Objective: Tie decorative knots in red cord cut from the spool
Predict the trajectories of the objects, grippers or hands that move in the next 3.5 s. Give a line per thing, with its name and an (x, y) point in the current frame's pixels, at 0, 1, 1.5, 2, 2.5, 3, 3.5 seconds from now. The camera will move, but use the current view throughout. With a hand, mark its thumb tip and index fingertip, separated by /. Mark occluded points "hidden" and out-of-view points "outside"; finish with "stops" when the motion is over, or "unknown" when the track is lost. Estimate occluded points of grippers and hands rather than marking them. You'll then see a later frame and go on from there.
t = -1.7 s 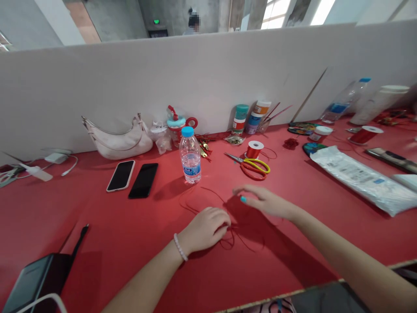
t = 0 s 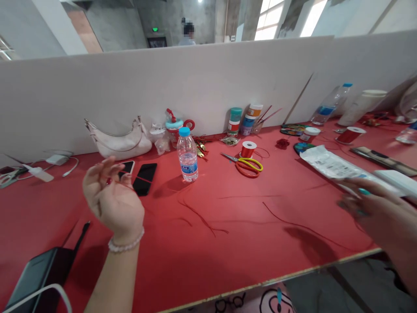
long red cord: (293, 224) (227, 228) (232, 222) (263, 184) stops
left hand: (117, 179)/(103, 166) (185, 203)/(191, 198) (183, 200)/(189, 198) (174, 190)/(175, 187) (177, 192)/(179, 189) (176, 192)/(177, 189) (180, 194)/(183, 191)
right hand: (349, 188)/(333, 179) (227, 290)/(211, 265) (260, 258)/(246, 232) (311, 182)/(313, 165) (224, 270)/(212, 240) (220, 295)/(219, 254) (216, 300)/(221, 265)

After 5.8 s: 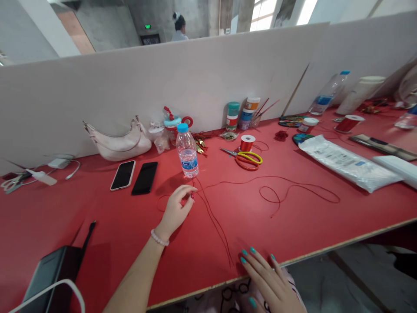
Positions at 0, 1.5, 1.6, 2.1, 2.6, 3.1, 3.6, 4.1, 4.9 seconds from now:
long red cord: (264, 177) (252, 197) (251, 197) (246, 199) (244, 200) (242, 192) (244, 187) (241, 187) (240, 187)
short folded red cord: (215, 221) (213, 220) (212, 220) (194, 224) (193, 227) (212, 215) (213, 217) (213, 219) (215, 228)
left hand: (192, 198)/(198, 193) (183, 188)/(179, 186) (184, 189)/(180, 187) (187, 191)/(183, 189) (185, 191)/(182, 189) (179, 189)/(177, 181) (195, 199)/(188, 182) (222, 225)/(217, 196) unknown
right hand: (256, 291)/(239, 262) (240, 247)/(232, 251) (239, 247)/(232, 251) (208, 245)/(204, 247) (206, 251)/(200, 255) (237, 230)/(230, 229) (239, 230)/(230, 231) (234, 225)/(224, 224) (273, 215)/(266, 212)

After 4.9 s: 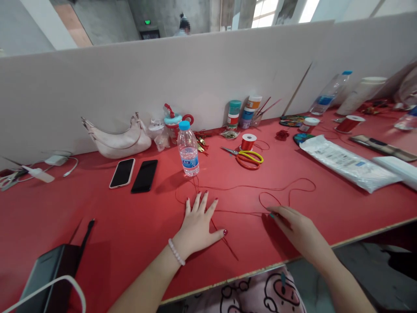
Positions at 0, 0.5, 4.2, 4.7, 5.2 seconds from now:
long red cord: (241, 186) (240, 186) (232, 181) (218, 171) (217, 168)
right hand: (274, 214)/(267, 211) (283, 214)/(285, 217) (324, 83)/(316, 98) (300, 119)/(299, 126) (229, 165)/(226, 163)

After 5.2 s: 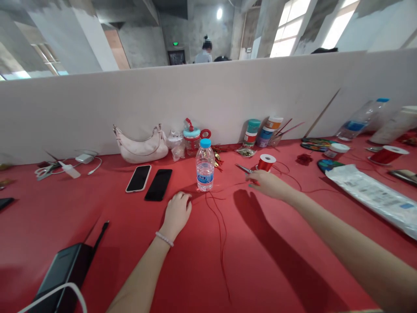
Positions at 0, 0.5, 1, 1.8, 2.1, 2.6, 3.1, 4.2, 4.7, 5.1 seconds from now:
long red cord: (231, 186) (222, 188) (222, 197) (223, 199) (223, 198) (222, 191) (221, 193) (219, 195) stops
short folded red cord: (223, 238) (223, 238) (223, 238) (215, 237) (207, 221) (214, 225) (218, 224) (221, 223) (220, 228) (219, 230)
left hand: (188, 202)/(190, 198) (193, 206)/(194, 206) (216, 222)/(206, 217) (213, 235)/(216, 237) (208, 217)/(207, 223) (218, 225)/(217, 229) (196, 213)/(196, 209) (207, 210)/(210, 215) (208, 209)/(211, 203) (209, 209)/(209, 202)
right hand: (243, 185)/(240, 182) (236, 184)/(231, 185) (231, 207)/(224, 207) (228, 199)/(224, 197) (230, 197)/(224, 193) (226, 213)/(217, 204) (225, 210)/(215, 213) (225, 206)/(217, 207) (228, 213)/(212, 213) (225, 215)/(213, 219)

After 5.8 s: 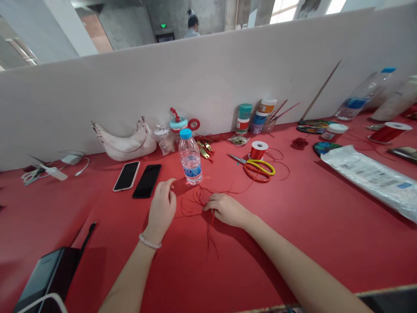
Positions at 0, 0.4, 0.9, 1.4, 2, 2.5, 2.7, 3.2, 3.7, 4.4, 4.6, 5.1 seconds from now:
short folded red cord: (210, 222) (211, 220) (211, 219) (211, 220) (212, 223) (211, 226) (215, 230) stops
left hand: (171, 192)/(175, 181) (171, 191)/(171, 195) (156, 188)/(158, 182) (152, 184)/(148, 180) (165, 195)/(167, 180) (168, 216)/(173, 190) (171, 211)/(178, 194) (169, 195)/(173, 195) (188, 205)/(188, 191) (169, 196)/(170, 186) (159, 193)/(163, 184) (177, 198)/(182, 193)
right hand: (217, 209)/(203, 212) (218, 207)/(206, 211) (219, 207)/(206, 210) (218, 207)/(206, 210) (219, 211)/(207, 214) (219, 218)/(206, 218) (221, 211)/(204, 205) (218, 196)/(214, 186) (222, 190)/(223, 181) (229, 186)/(239, 181) (231, 184)/(240, 177) (214, 195)/(213, 181)

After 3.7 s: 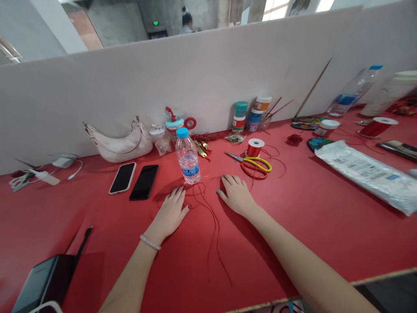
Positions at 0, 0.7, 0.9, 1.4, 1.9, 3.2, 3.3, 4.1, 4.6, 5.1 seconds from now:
long red cord: (202, 187) (202, 186) (202, 186) (201, 187) (197, 187) (196, 192) stops
left hand: (187, 204)/(187, 191) (167, 197)/(168, 187) (158, 194)/(161, 185) (176, 199)/(181, 193) (162, 196)/(164, 191) (184, 203)/(189, 193) (182, 202)/(187, 192) (189, 207)/(172, 190) (191, 208)/(169, 192) (192, 208)/(175, 191)
right hand: (220, 189)/(221, 179) (228, 184)/(238, 179) (229, 182)/(239, 175) (213, 194)/(211, 180) unknown

